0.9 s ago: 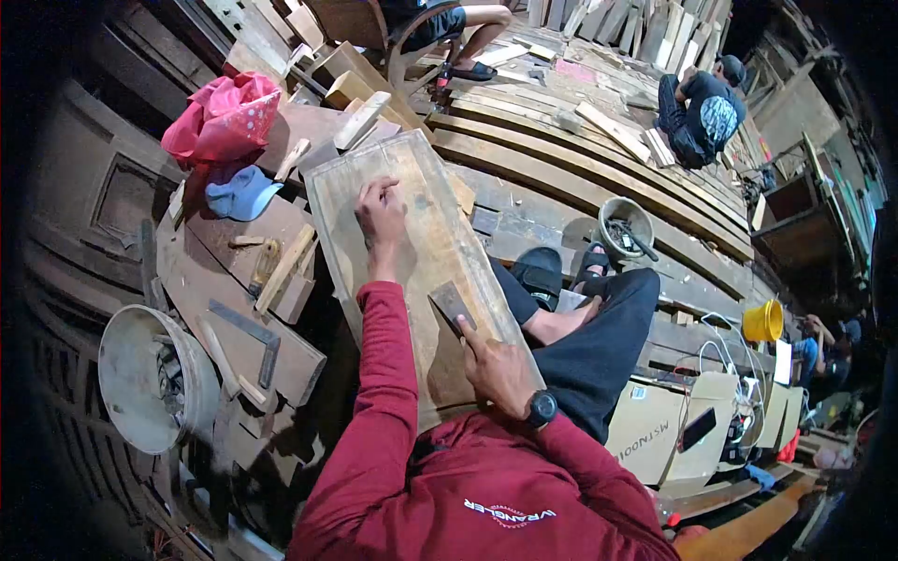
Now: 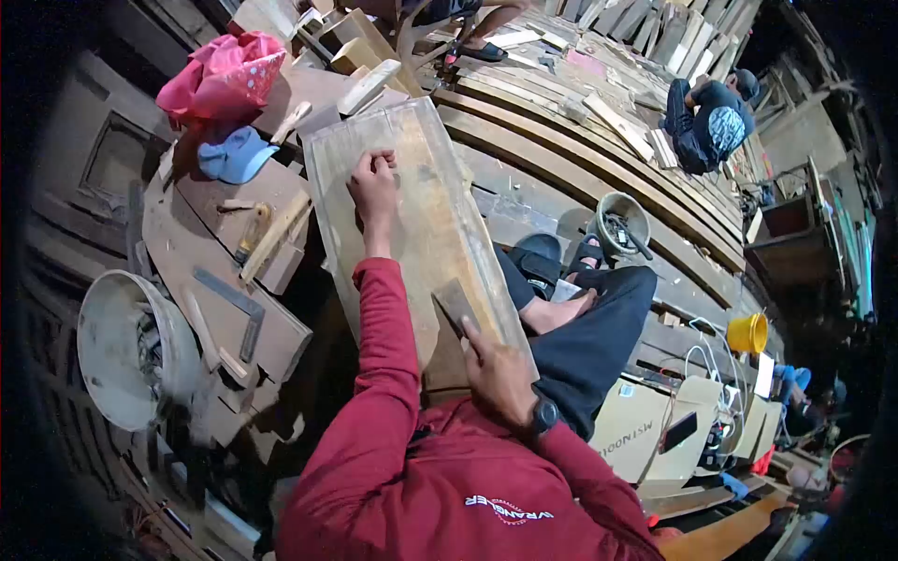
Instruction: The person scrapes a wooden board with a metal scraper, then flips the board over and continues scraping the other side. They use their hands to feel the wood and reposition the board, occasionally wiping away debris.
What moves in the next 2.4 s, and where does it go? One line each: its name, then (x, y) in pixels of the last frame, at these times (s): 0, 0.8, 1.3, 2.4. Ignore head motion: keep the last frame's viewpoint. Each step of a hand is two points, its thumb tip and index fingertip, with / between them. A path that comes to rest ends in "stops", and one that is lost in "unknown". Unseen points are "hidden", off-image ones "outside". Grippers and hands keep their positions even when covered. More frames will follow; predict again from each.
flat metal scraper: (459, 311) (461, 308) (451, 299) (515, 291)
left hand: (377, 157)/(388, 154) (380, 157)/(388, 153) (372, 156)/(380, 151) (253, 173)/(251, 162)
right hand: (472, 351)/(466, 317) (464, 350)/(470, 309) (452, 351)/(457, 302) (527, 333)/(527, 302)

